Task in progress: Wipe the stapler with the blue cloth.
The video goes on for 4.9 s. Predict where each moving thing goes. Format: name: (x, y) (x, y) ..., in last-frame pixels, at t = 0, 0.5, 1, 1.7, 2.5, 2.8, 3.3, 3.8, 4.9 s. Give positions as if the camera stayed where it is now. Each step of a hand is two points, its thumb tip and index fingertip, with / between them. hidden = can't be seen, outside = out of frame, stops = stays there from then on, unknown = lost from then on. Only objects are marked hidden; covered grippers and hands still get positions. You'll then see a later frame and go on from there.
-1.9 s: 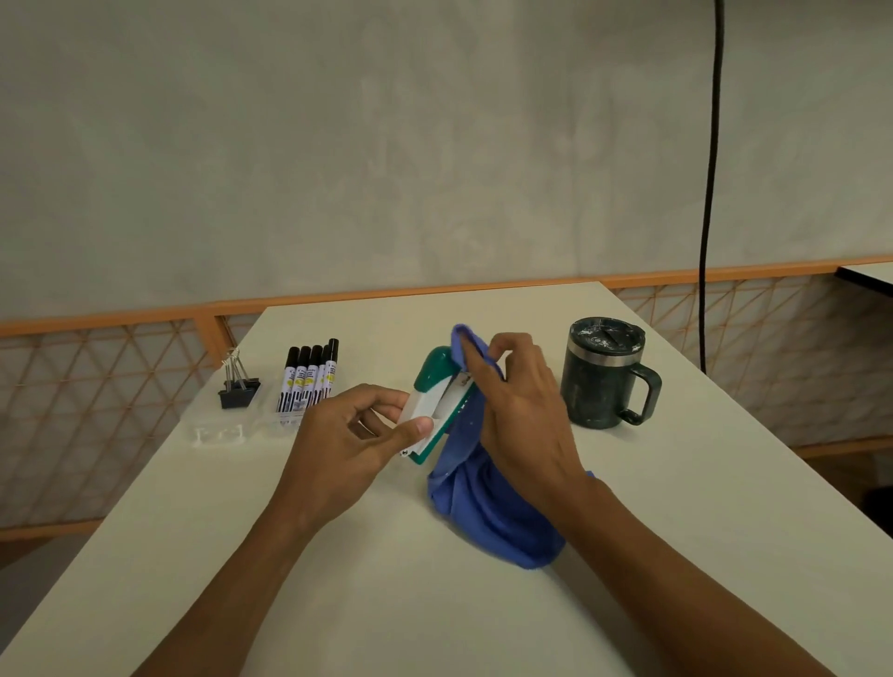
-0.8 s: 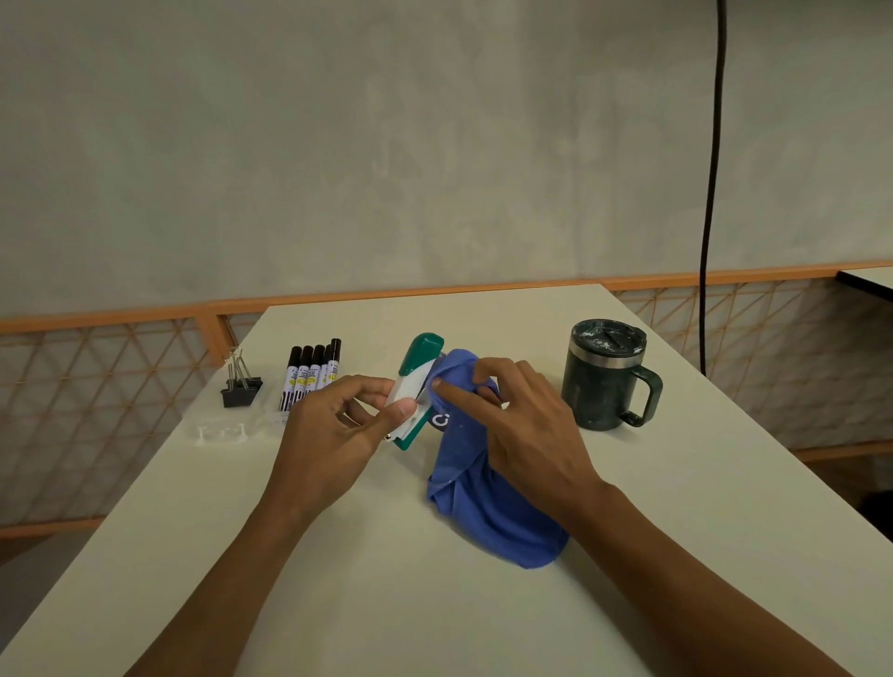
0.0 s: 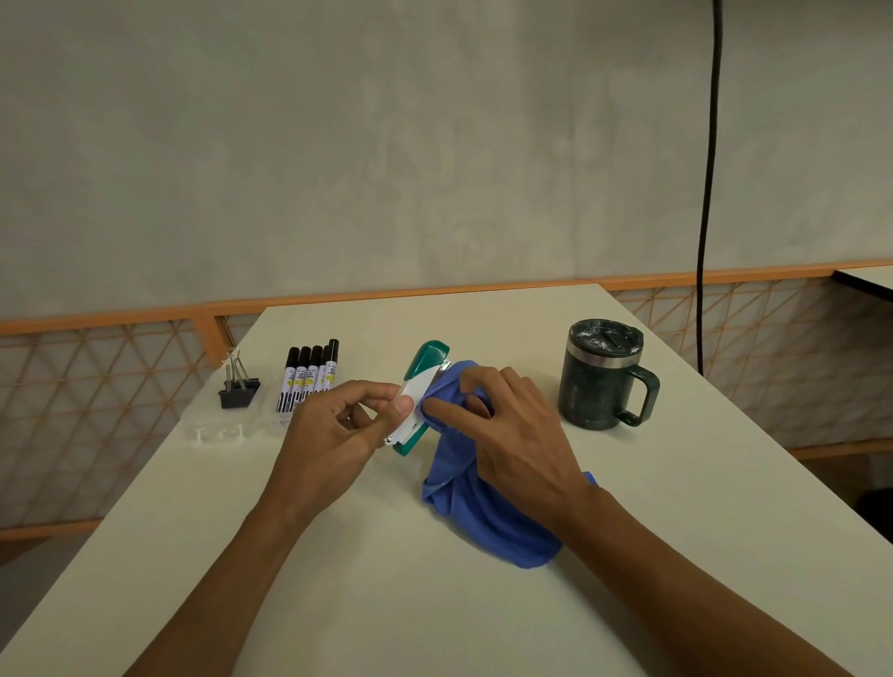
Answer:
green and white stapler: (417, 392) (417, 387) (407, 363) (412, 368) (436, 392) (430, 393) (424, 392) (424, 391) (394, 369)
blue cloth: (479, 487) (485, 488) (479, 487) (480, 489) (495, 484) (496, 484) (488, 487) (495, 486) (493, 496)
left hand: (400, 400)/(398, 388) (395, 394)/(392, 384) (384, 387)/(377, 372) (392, 391)/(381, 377) (406, 403)/(404, 388) (401, 403)/(394, 382) (405, 401)/(395, 386) (399, 397)/(392, 385) (387, 385)/(387, 386)
right hand: (471, 430)/(435, 397) (478, 404)/(468, 354) (425, 457)/(406, 412) (435, 446)/(406, 422) (519, 371)/(480, 358) (510, 381)/(471, 360) (487, 404)/(454, 374) (510, 392)/(483, 357) (455, 421)/(427, 418)

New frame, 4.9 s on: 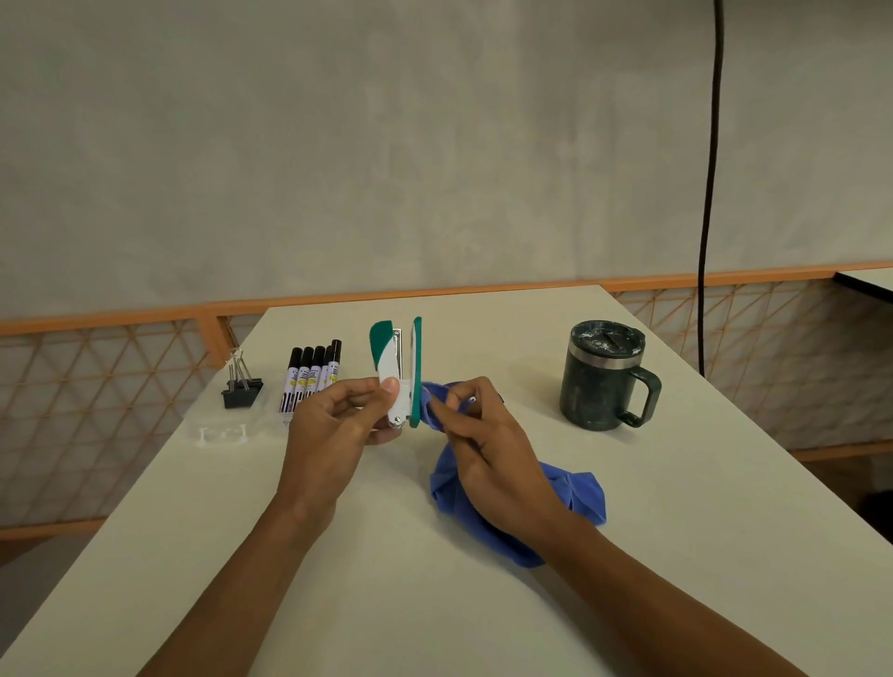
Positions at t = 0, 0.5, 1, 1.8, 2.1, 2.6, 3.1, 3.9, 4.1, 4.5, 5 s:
green and white stapler: (398, 370) (415, 375) (414, 405) (407, 393) (409, 385) (413, 384) (374, 391) (396, 399) (401, 403) (416, 407) (413, 398)
left hand: (390, 386)/(391, 386) (394, 399)/(386, 379) (377, 408)/(384, 382) (370, 392)/(380, 372) (387, 392)/(369, 353) (389, 374)/(393, 385) (357, 376)/(342, 381) (385, 384)/(368, 373) (396, 389)/(380, 375) (413, 405)/(400, 383) (407, 400)/(394, 376)
right hand: (458, 422)/(430, 418) (483, 427)/(456, 435) (453, 443)/(459, 378) (441, 418)/(449, 398) (442, 413)/(456, 392) (441, 428)/(446, 401) (487, 441)/(463, 422) (447, 428)/(435, 415) (439, 435)/(435, 420) (439, 409)/(467, 395) (440, 420)/(467, 406)

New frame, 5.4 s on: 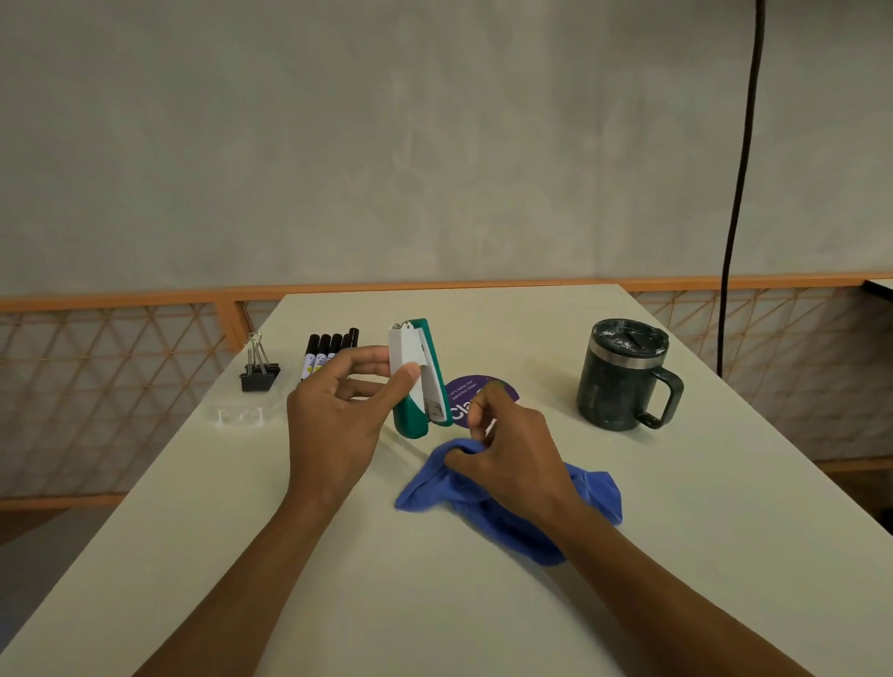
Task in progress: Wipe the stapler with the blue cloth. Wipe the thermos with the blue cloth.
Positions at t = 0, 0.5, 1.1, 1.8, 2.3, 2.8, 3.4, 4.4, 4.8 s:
green and white stapler: (417, 377) (399, 394) (397, 394) (388, 391) stops
left hand: (405, 368)/(389, 354) (405, 368)/(384, 367) (415, 352)/(375, 366) (394, 390)/(376, 400) (391, 385)/(371, 401) (386, 390)/(362, 390) (388, 387)/(364, 385) (473, 423)/(468, 404) (453, 411)/(449, 395)
right hand: (455, 452)/(476, 430) (489, 440)/(485, 441) (487, 447)/(483, 449) (476, 449)/(480, 452) (475, 448)/(476, 453) (476, 452)/(476, 452) (478, 451)/(479, 452) (651, 379)/(663, 371) (666, 396)/(679, 392)

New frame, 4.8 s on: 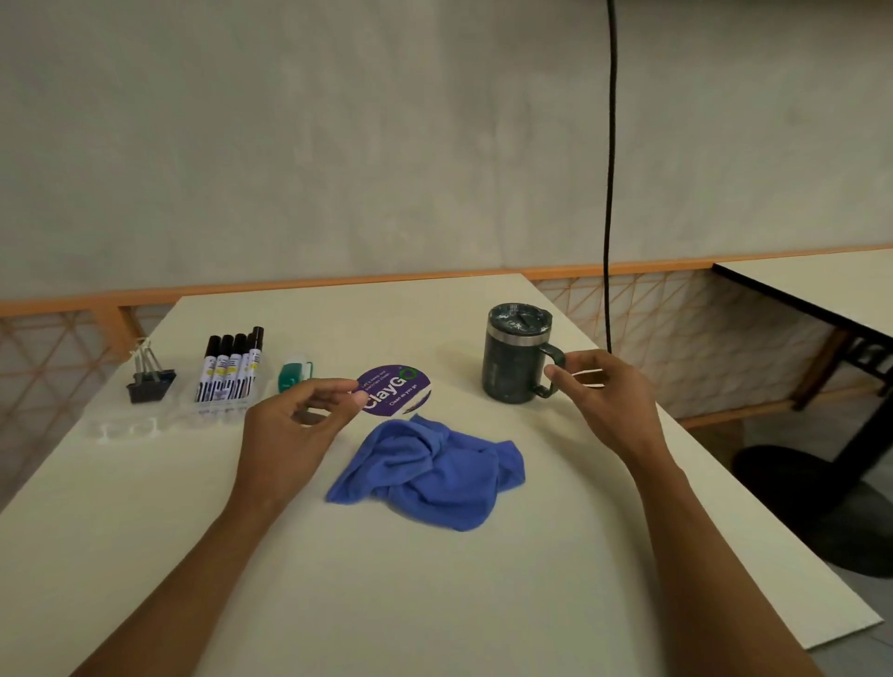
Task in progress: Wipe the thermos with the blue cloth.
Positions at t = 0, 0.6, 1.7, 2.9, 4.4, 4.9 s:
blue cloth: (430, 472) (430, 472) (430, 472) (426, 454) (412, 429) (407, 443)
dark green thermos mug: (515, 353) (484, 351) (377, 390) (315, 380) (332, 379) (293, 356)
left hand: (359, 398)/(354, 384) (355, 394)/(348, 381) (356, 451)/(328, 324) (320, 450)/(264, 328) (345, 441)/(284, 332) (314, 413)/(238, 319)
right hand: (550, 368)/(562, 364) (505, 370)/(518, 367) (439, 365)/(430, 362) (427, 366)/(419, 397) (367, 367)/(350, 338) (374, 398)/(351, 378)

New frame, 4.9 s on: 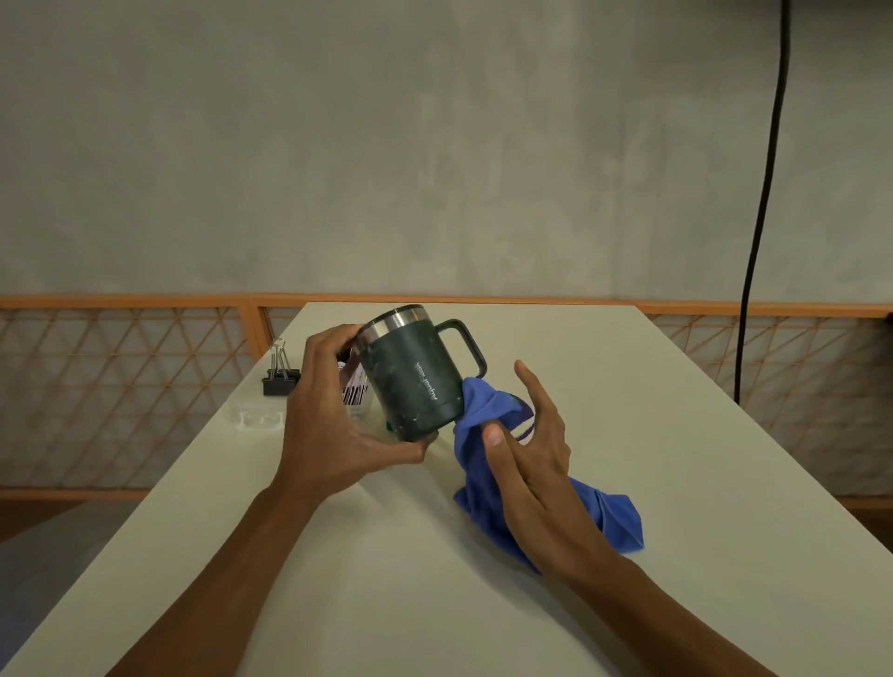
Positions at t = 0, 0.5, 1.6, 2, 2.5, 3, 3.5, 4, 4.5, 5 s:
blue cloth: (519, 482) (518, 470) (519, 463) (507, 482) (519, 466) (518, 482) (523, 488) (528, 460) (525, 469) (508, 473)
dark green thermos mug: (410, 373) (451, 402) (463, 418) (429, 388) (459, 410) (431, 386) (442, 395) (459, 383) (428, 374) (432, 393)
left hand: (430, 434)/(370, 334) (461, 473)/(415, 349) (463, 484)/(433, 357) (441, 458)/(392, 342) (470, 475)/(430, 352) (447, 457)/(393, 339) (450, 461)/(406, 337) (464, 462)/(413, 323) (439, 449)/(390, 329) (439, 463)/(406, 340)
right hand: (492, 429)/(471, 404) (516, 379)/(537, 330) (524, 371)/(538, 312) (501, 416)/(478, 382) (503, 381)/(485, 356) (491, 411)/(469, 389) (503, 409)/(486, 397) (545, 410)/(528, 411) (525, 409)/(510, 405) (504, 415)/(487, 449)

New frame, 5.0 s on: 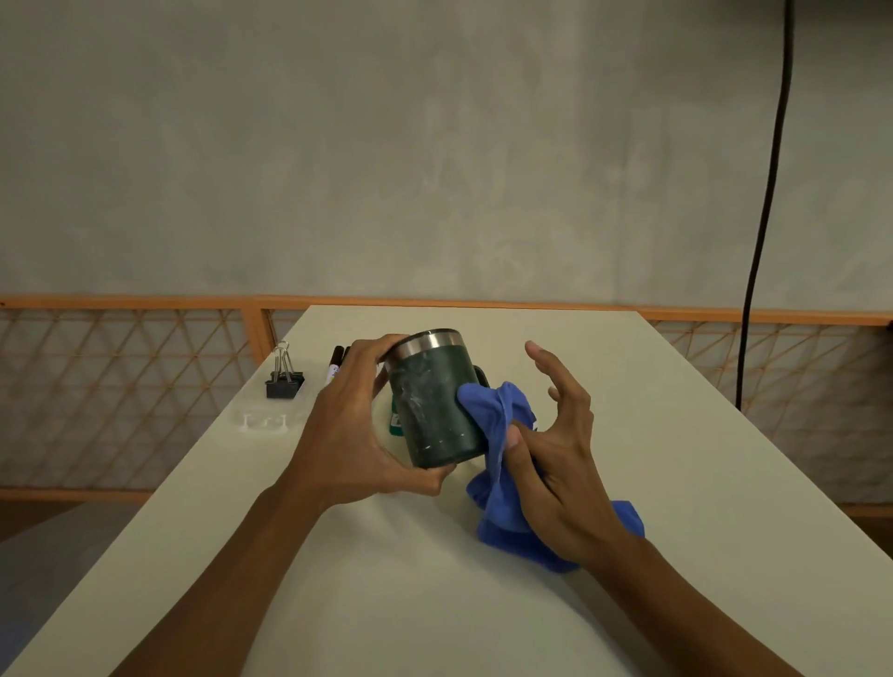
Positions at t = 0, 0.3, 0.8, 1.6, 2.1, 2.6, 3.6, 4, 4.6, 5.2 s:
blue cloth: (513, 479) (525, 469) (511, 484) (503, 489) (521, 482) (529, 484) (533, 482) (522, 491) (551, 464) (532, 484)
dark green thermos mug: (437, 398) (462, 421) (449, 412) (440, 404) (458, 425) (468, 414) (462, 420) (448, 404) (487, 441) (465, 429)
left hand: (444, 469)/(411, 345) (463, 491)/(441, 363) (451, 485)/(429, 354) (446, 483)/(422, 348) (453, 500)/(449, 363) (457, 485)/(441, 356) (457, 485)/(433, 362) (449, 474)/(419, 348) (473, 509)/(465, 379) (459, 499)/(448, 368)
right hand: (509, 421)/(491, 455) (523, 388)/(535, 336) (519, 419)/(492, 399) (473, 482)/(485, 472) (484, 502)/(481, 395) (492, 487)/(496, 399) (536, 418)/(506, 424) (521, 440)/(496, 404) (544, 386)/(558, 328) (531, 416)/(531, 352)

